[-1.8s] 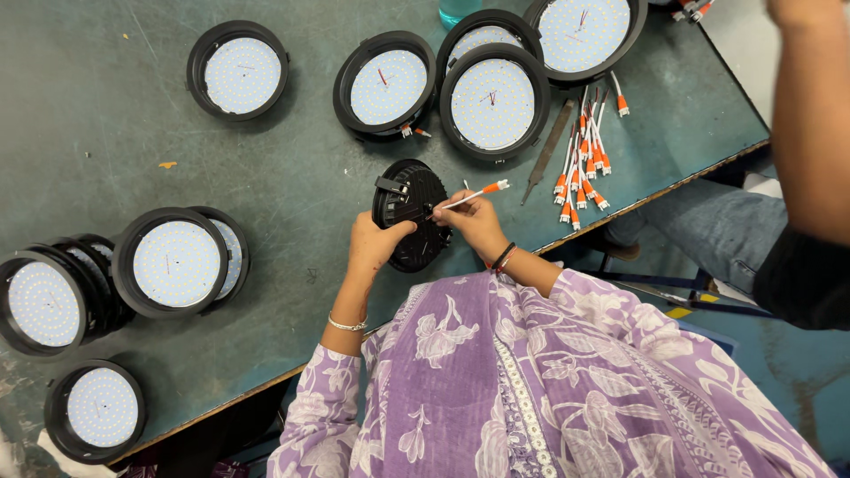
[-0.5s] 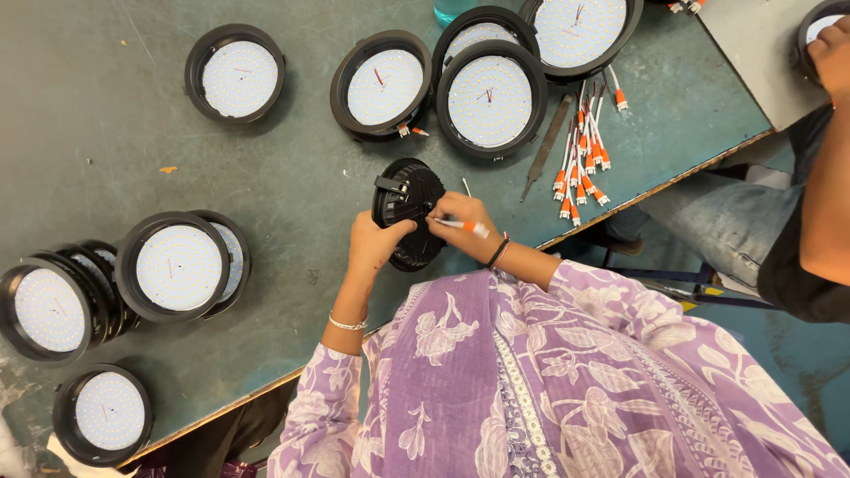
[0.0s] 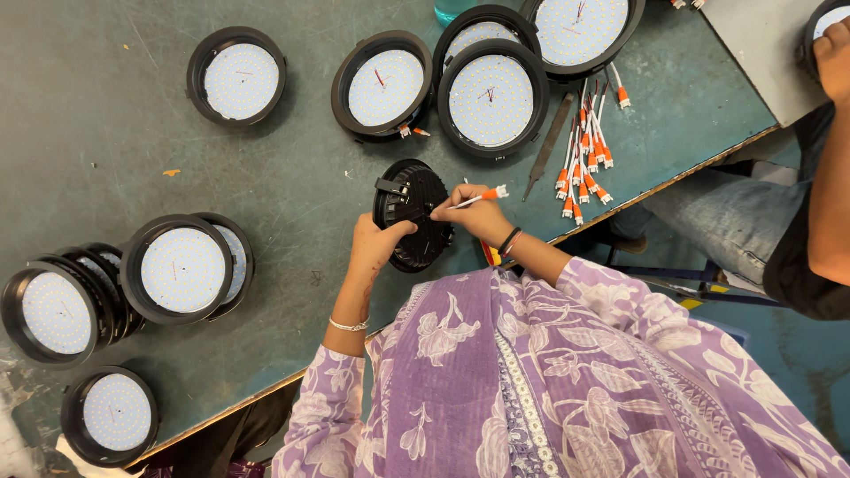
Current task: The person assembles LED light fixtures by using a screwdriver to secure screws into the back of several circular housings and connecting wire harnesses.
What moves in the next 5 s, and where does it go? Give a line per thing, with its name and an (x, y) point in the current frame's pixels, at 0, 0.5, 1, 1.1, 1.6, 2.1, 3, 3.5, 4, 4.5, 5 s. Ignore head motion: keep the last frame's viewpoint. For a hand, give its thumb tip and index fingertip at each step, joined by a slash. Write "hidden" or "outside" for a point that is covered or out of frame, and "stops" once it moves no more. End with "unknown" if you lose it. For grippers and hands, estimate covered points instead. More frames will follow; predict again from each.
round black LED light fixture: (413, 215) (417, 198) (473, 202) (472, 200) (474, 201) (465, 188) (526, 11) (536, 27) stops
round black LED light fixture: (236, 77) (236, 77) (236, 77) (236, 77) (236, 77) (236, 77) (236, 77) (228, 90) (293, 189) (365, 233) (381, 227)
yellow and red screwdriver: (487, 250) (487, 250) (487, 250) (487, 250) (487, 250) (487, 250) (487, 250) (468, 232) (489, 233) (444, 253) (441, 249)
white wire with orange connector: (481, 198) (496, 213) hidden hidden hidden (522, 210) (516, 70) (527, 82) stops
left hand: (410, 226)/(408, 220) (425, 232)/(412, 231) (459, 262)/(474, 228) (463, 264)/(472, 227) (467, 260)/(475, 228) (465, 247)/(470, 210) (487, 49)/(518, 16) (267, 138)/(254, 115) (317, 213)/(300, 211) (382, 231)/(361, 218) (386, 243)/(380, 236)
right hand: (438, 213)/(456, 213) (444, 210)/(462, 213) (495, 196)/(459, 193) (495, 200)/(463, 194) (498, 194)/(463, 188) (487, 196)/(470, 188) (525, 197)/(524, 198) (471, 253)/(471, 225) (501, 243)/(495, 231) (460, 261)/(460, 252) (454, 258)/(451, 248)

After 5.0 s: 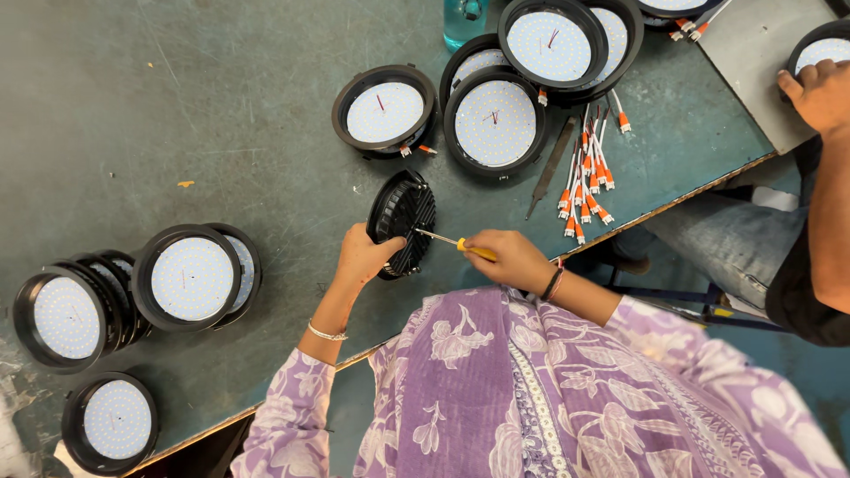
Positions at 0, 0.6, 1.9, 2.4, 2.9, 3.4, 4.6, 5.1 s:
round black LED light fixture: (402, 223) (403, 225) (414, 217) (428, 215) (424, 220) (421, 222) (427, 227) (425, 228)
yellow and red screwdriver: (461, 244) (457, 242) (497, 221) stops
white wire with orange connector: hidden hidden hidden hidden (602, 146) (485, 200) (471, 224) (469, 226)
left hand: (401, 243)/(395, 237) (398, 243)/(397, 237) (405, 229)/(400, 226) (419, 230)/(412, 228) (418, 236)/(412, 231) (417, 236)/(412, 230) (420, 241)/(414, 238) (411, 241)/(401, 237)
right hand: (467, 258)/(464, 249) (463, 242)/(460, 246) (526, 221)/(524, 214) (586, 169)/(573, 162) (572, 150)/(568, 147) (446, 225)/(445, 218) (440, 232)/(444, 230) (436, 236)/(438, 234)

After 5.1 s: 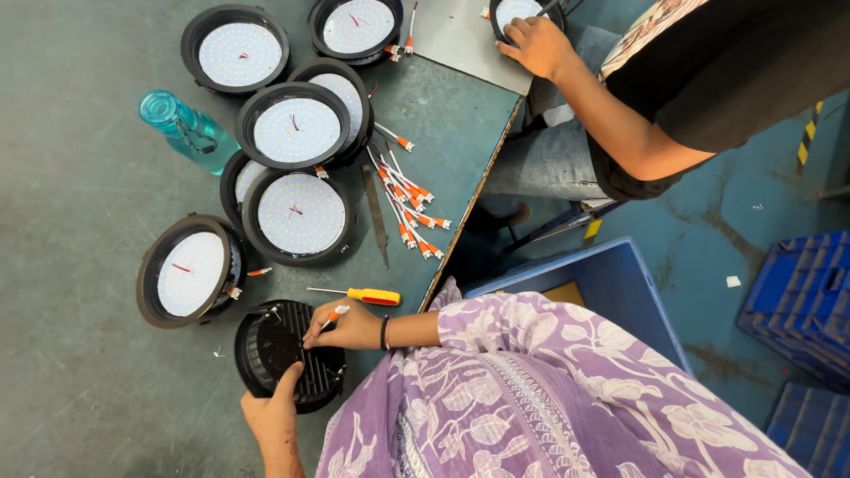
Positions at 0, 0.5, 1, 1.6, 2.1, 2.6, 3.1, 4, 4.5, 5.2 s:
round black LED light fixture: (290, 355) (288, 356) (248, 155) (243, 107) stops
round black LED light fixture: hidden hidden hidden hidden hidden hidden hidden (252, 361) (255, 371) (257, 379)
yellow and red screwdriver: (356, 293) (356, 293) (356, 293) (327, 312) (321, 305) (338, 301) (332, 306) (330, 337) (313, 351) (310, 358)
white wire with orange connector: (332, 317) (327, 323) (307, 185) (263, 148) stops
left hand: (297, 365)/(289, 366) (295, 365)/(288, 367) (251, 206)/(240, 179) (242, 248)/(221, 215) (168, 424)/(120, 418) (168, 465)/(133, 463) (183, 437)/(161, 440) (281, 356)/(271, 349) (270, 375)/(264, 369) (266, 384)/(257, 385)
right hand: (310, 348)/(313, 344) (309, 350)/(312, 346) (388, 293)/(389, 290) (353, 328)/(352, 316) (336, 319)/(327, 312) (345, 312)/(343, 302) (343, 309)/(337, 306) (358, 333)/(358, 327) (340, 353)/(335, 351) (333, 361)/(333, 357)

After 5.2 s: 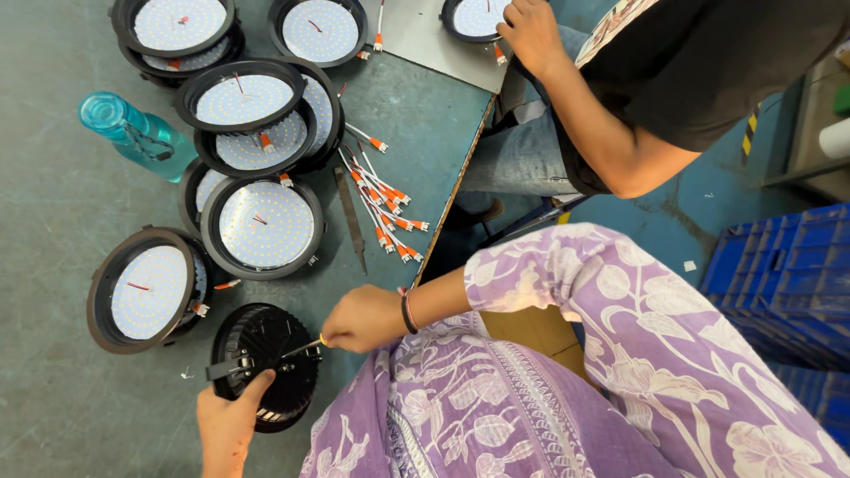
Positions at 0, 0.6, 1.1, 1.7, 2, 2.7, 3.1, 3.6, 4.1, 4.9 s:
round black LED light fixture: (264, 366) (269, 368) (272, 364) (262, 371) (267, 365) (295, 325) (296, 327) (292, 332) (291, 331) (177, 201)
yellow and red screwdriver: (321, 341) (327, 350) (331, 295) (331, 295) (331, 295) (331, 295) (331, 295) (331, 295) (331, 295) (322, 294)
white wire with orange connector: hidden hidden hidden hidden (352, 180) (353, 269) (352, 272) (348, 300) (329, 298) (240, 221)
left hand: (271, 373)/(260, 375) (273, 379)/(259, 383) (275, 374)/(262, 374) (266, 378)/(254, 381) (272, 375)/(261, 376) (297, 335)/(288, 330) (298, 338)/(291, 333) (295, 339)/(289, 336) (294, 336)/(282, 334) (208, 246)/(198, 210)
right hand: (339, 346)/(338, 342) (340, 344)/(344, 350) (366, 254)/(362, 253) (351, 186)/(341, 185) (362, 194)/(347, 180) (323, 307)/(321, 302) (322, 308)/(323, 306) (311, 326)/(317, 321) (315, 317)/(318, 316) (349, 291)/(343, 280)

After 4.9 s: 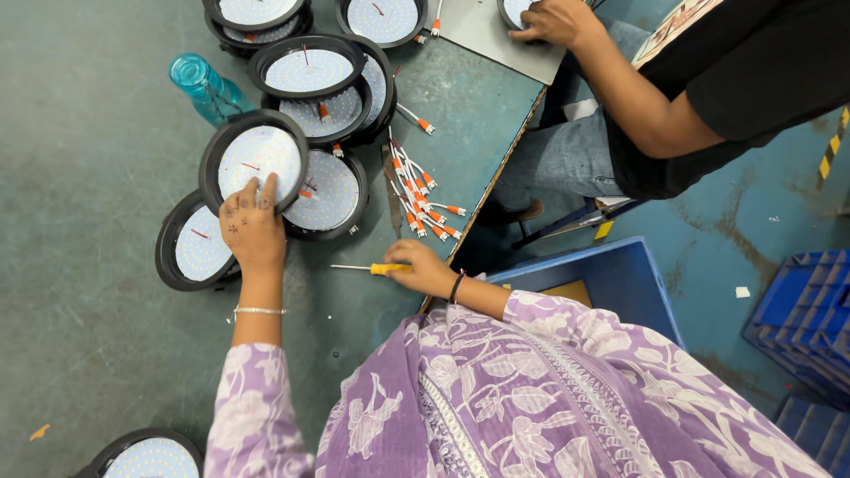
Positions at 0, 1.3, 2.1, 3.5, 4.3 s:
round black LED light fixture: (150, 462) (119, 468) (300, 320) (317, 329) (298, 327)
yellow and red screwdriver: (377, 268) (383, 264) (359, 313) (345, 322) (377, 287)
left hand: (274, 211)/(273, 175) (164, 465)/outside (306, 332)/(299, 320) (323, 347)/(315, 351) (308, 340)/(304, 340)
right hand: (391, 275)/(387, 264) (392, 272)/(384, 266) (383, 309)/(382, 300) (357, 312)/(364, 313) (389, 294)/(387, 287)

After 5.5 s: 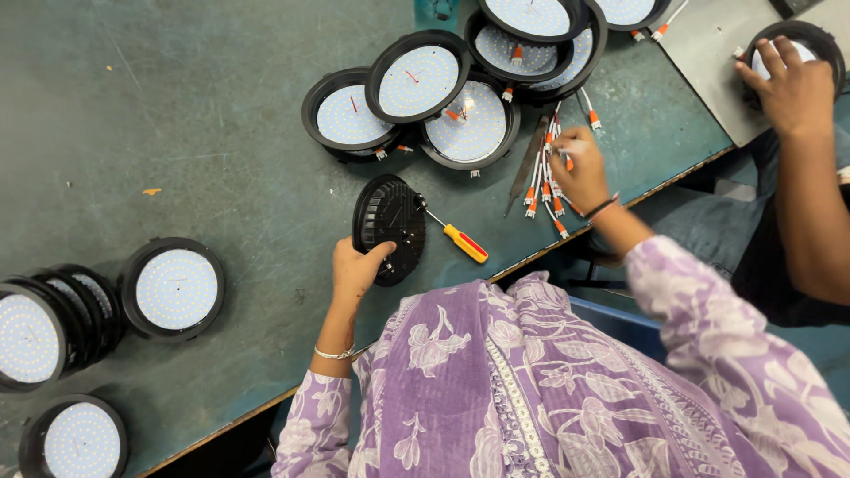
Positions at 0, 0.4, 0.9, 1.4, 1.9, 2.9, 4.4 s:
round black LED light fixture: (389, 230) (399, 228) (398, 229) (398, 229) (400, 230) (370, 99) (365, 96)
round black LED light fixture: (173, 288) (173, 288) (173, 288) (173, 288) (173, 288) (173, 288) (356, 249)
white wire with orange connector: (566, 151) (481, 219) (467, 215) (461, 234) (462, 231) (388, 150) (388, 146)
left hand: (390, 246)/(384, 241) (400, 244)/(397, 237) (399, 244)/(396, 236) (400, 242)/(396, 239) (402, 243)/(397, 237) (372, 129)/(377, 107) (372, 236)/(360, 228)
right hand: (556, 155)/(555, 148) (437, 224)/(439, 224) (425, 226)/(430, 227) (419, 233)/(435, 239) (429, 232)/(441, 237) (482, 233)/(481, 231) (469, 256)/(468, 249)

